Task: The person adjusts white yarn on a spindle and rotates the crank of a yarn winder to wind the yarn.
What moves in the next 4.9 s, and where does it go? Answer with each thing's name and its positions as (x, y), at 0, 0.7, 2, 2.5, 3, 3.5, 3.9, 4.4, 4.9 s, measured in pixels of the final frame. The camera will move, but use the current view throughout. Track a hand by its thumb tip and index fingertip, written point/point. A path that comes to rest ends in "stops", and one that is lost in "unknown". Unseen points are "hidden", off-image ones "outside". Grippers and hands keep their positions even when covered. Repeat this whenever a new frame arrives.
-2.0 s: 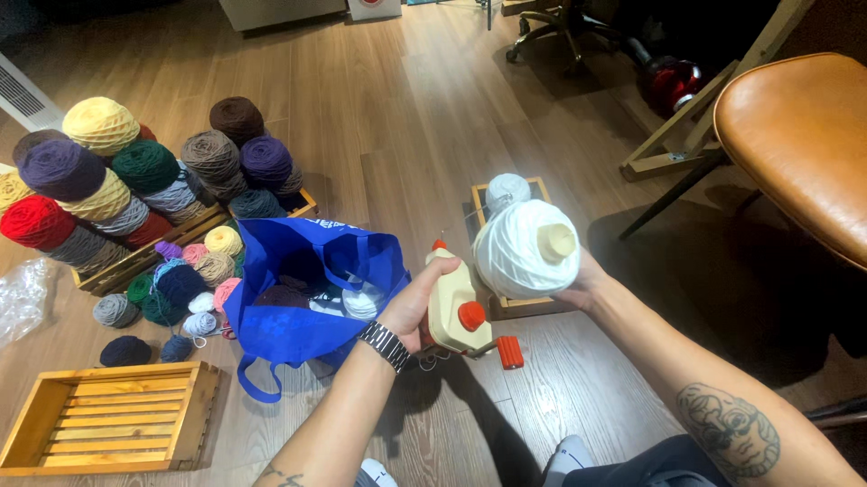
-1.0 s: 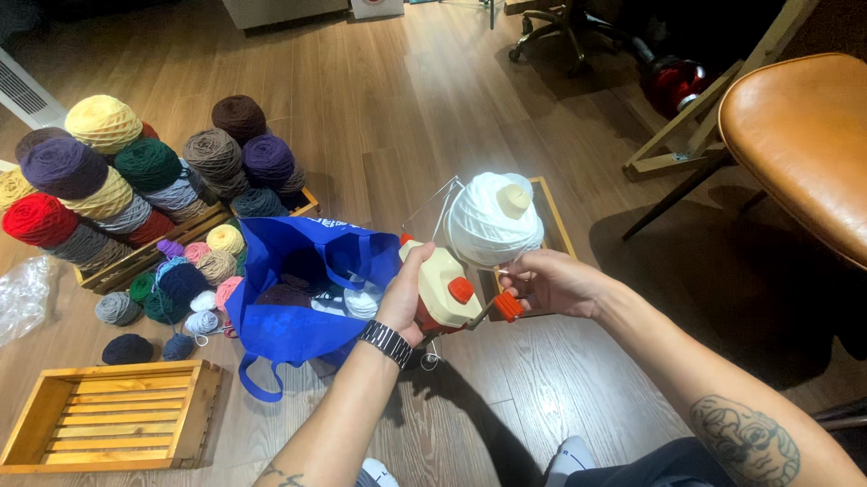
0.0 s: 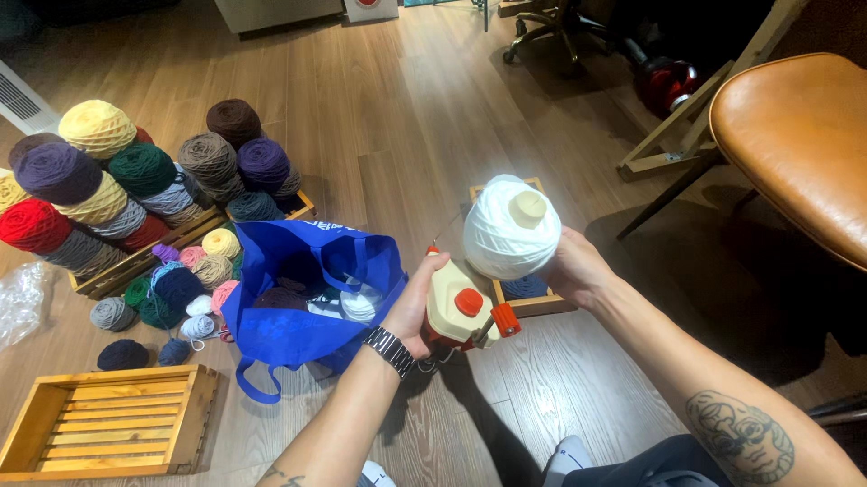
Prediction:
cream and red yarn winder: (458, 300) (433, 278) (418, 275) (408, 270) (414, 266) (415, 270) (410, 271) (420, 268) (418, 273)
large white yarn cake: (512, 231) (455, 191) (430, 186) (421, 190) (421, 186) (418, 183) (414, 185) (430, 181) (430, 187)
left hand: (455, 254)/(473, 277) (410, 242)/(442, 257) (395, 243)/(397, 242) (375, 242)/(382, 246) (386, 237)/(377, 246) (387, 239)/(379, 241) (380, 242)/(382, 247) (387, 239)/(375, 249) (394, 238)/(374, 253)
right hand: (521, 233)/(515, 236) (453, 346)/(462, 374) (472, 286)/(468, 278) (422, 355)/(432, 347) (483, 261)/(484, 254) (479, 277)/(477, 262) (434, 343)/(446, 331) (463, 295)/(465, 290) (447, 328)/(449, 317)

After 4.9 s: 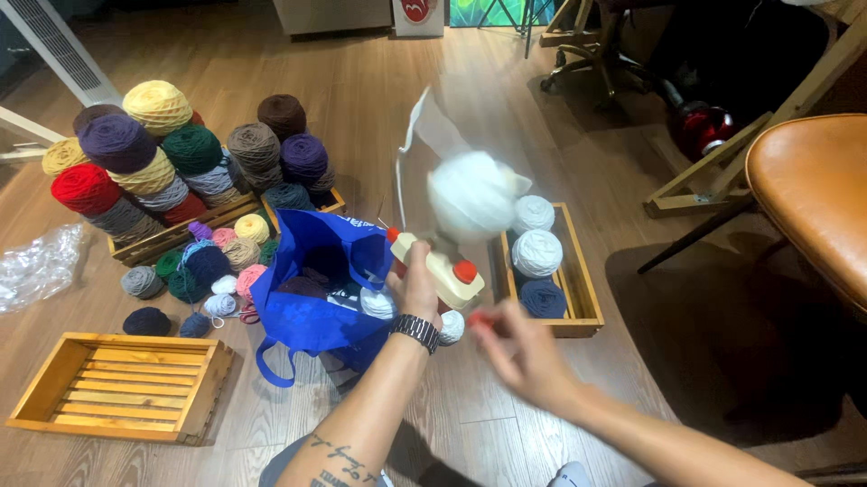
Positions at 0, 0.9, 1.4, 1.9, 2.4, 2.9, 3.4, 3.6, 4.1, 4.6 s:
cream and red yarn winder: (451, 276) (451, 276) (425, 270) (428, 273) (431, 285) (438, 305) (438, 309) stops
large white yarn cake: (473, 196) (498, 222) (480, 213) (496, 233) (509, 258) (516, 315) (515, 338) (512, 342) stops
left hand: (433, 240)/(408, 253) (458, 235)/(427, 247) (423, 233)/(432, 236) (437, 241)/(429, 248) (446, 254)/(438, 257) (463, 284)/(451, 282) (468, 302)/(459, 298) stops
right hand: (474, 331)/(477, 321) (497, 276)/(510, 262) (545, 252)/(551, 283) (539, 271)/(520, 290) (613, 215)/(607, 236) (547, 267)/(534, 249) (532, 311)/(518, 309) (543, 288)/(527, 293) (536, 295)/(529, 301) (545, 287)/(531, 295)

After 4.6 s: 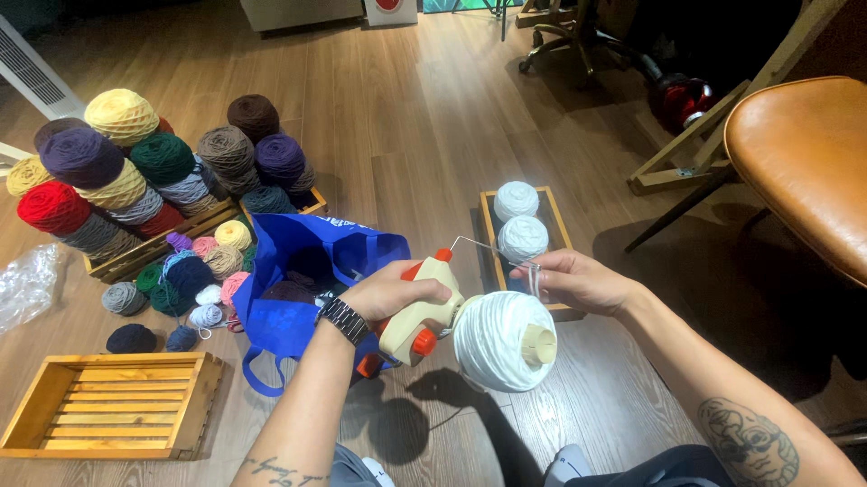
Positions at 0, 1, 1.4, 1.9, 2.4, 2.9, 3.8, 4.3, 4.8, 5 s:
cream and red yarn winder: (421, 311) (424, 314) (419, 311) (422, 298) (435, 290) (436, 283) (445, 285) (436, 308) (419, 275) (417, 270)
large white yarn cake: (503, 341) (506, 346) (503, 333) (506, 296) (513, 257) (506, 236) (518, 237) (522, 307) (484, 221) (477, 213)
left hand: (452, 302)/(445, 297) (457, 306)/(452, 297) (450, 297)/(443, 295) (451, 271)/(446, 275) (447, 251)/(452, 264) (441, 241)/(451, 250) (448, 241)/(459, 248) (461, 275)/(469, 275) (418, 235)/(432, 238) (415, 232)/(415, 238)
right hand: (531, 276)/(517, 285) (595, 326)/(583, 312) (542, 268)/(522, 272) (544, 252)/(530, 252) (527, 253)/(515, 261) (523, 256)/(510, 264) (528, 244)/(515, 252) (547, 240)/(520, 248) (523, 262)/(521, 272) (520, 267)/(517, 280)

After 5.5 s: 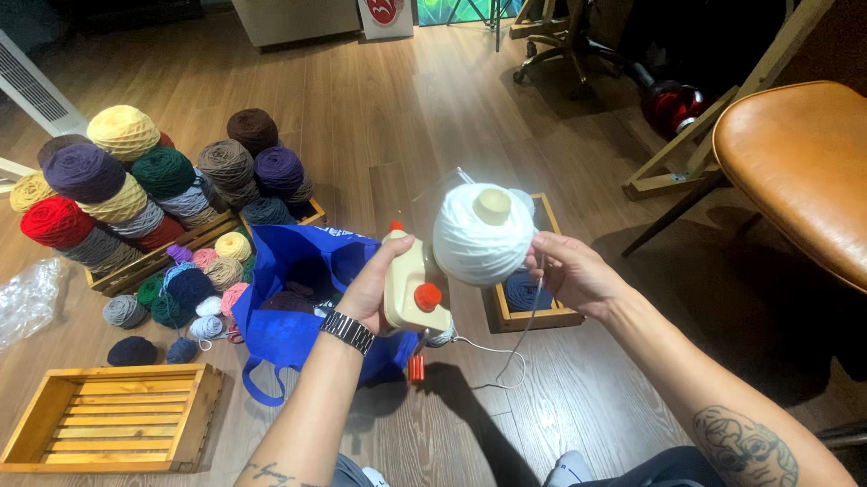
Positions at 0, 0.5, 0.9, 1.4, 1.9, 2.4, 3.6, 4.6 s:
cream and red yarn winder: (415, 287) (446, 300) (447, 295) (450, 305) (442, 299) (450, 321) (424, 297) (449, 289)
large white yarn cake: (484, 234) (519, 250) (516, 240) (532, 265) (522, 260) (543, 314) (503, 262) (499, 214)
left hand: (418, 243)/(431, 252) (440, 247)/(463, 267) (433, 244)/(456, 269) (448, 250)/(465, 276) (443, 250)/(455, 272) (466, 279)/(472, 293) (429, 245)/(441, 267) (441, 250)/(458, 253)
right hand: (531, 238)/(524, 246) (537, 243)/(529, 244) (547, 250)/(545, 246) (530, 257)/(525, 264) (537, 252)/(540, 268) (527, 255)/(515, 270) (534, 256)/(545, 280) (491, 298)/(488, 314)

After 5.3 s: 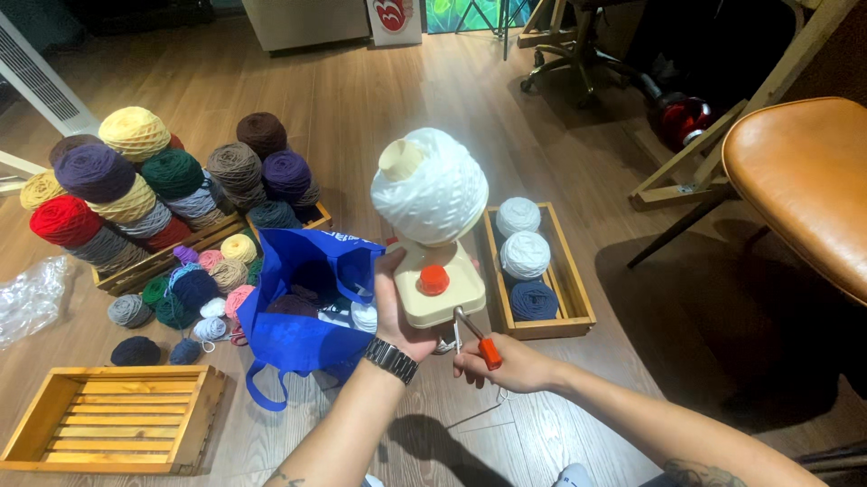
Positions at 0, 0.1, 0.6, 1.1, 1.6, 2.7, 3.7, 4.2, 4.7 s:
large white yarn cake: (429, 188) (432, 189) (418, 188) (426, 187) (438, 187) (439, 196) (461, 197) (433, 203) (456, 204)
left hand: (404, 244)/(441, 235) (405, 243)/(438, 234) (396, 244)/(411, 244) (404, 249)/(407, 251) (419, 248)/(425, 256) (398, 254)/(404, 260) (428, 261)/(434, 272) (413, 264)/(413, 271) (421, 268)/(426, 279)
right hand: (457, 361)/(458, 378) (456, 362)/(459, 380) (476, 310)/(461, 314) (477, 309)/(476, 298) (513, 270)/(516, 261) (443, 369)/(452, 367) (528, 274)/(528, 267) (463, 352)/(477, 354) (523, 280)/(525, 282)

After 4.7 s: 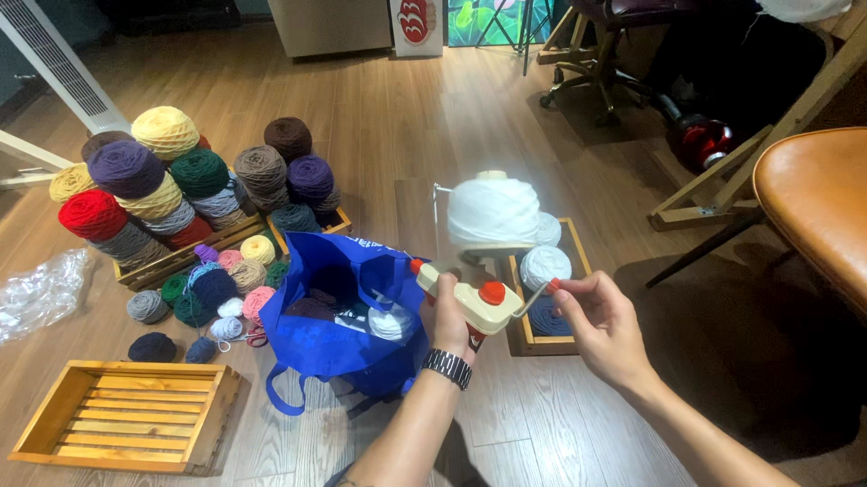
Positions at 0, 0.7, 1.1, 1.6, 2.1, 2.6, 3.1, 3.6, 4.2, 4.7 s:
large white yarn cake: (493, 215) (483, 220) (487, 222) (470, 220) (479, 221) (482, 224) (486, 222) (490, 228) (475, 223) (483, 231)
left hand: (454, 277)/(458, 288) (465, 272)/(453, 281) (455, 276)/(452, 287) (438, 274)/(444, 282) (446, 277)/(456, 283) (452, 280)/(451, 284) (449, 278)/(452, 284) (458, 281)/(452, 282) (439, 276)/(441, 281) (441, 283)/(441, 287)
right hand: (559, 294)/(560, 296) (533, 315)/(535, 312) (548, 307)/(545, 305) (503, 355)/(519, 359) (551, 302)/(550, 304) (543, 312)/(541, 310) (490, 378)/(497, 377) (548, 306)/(552, 302) (504, 344)/(511, 346) (477, 384)/(493, 386)

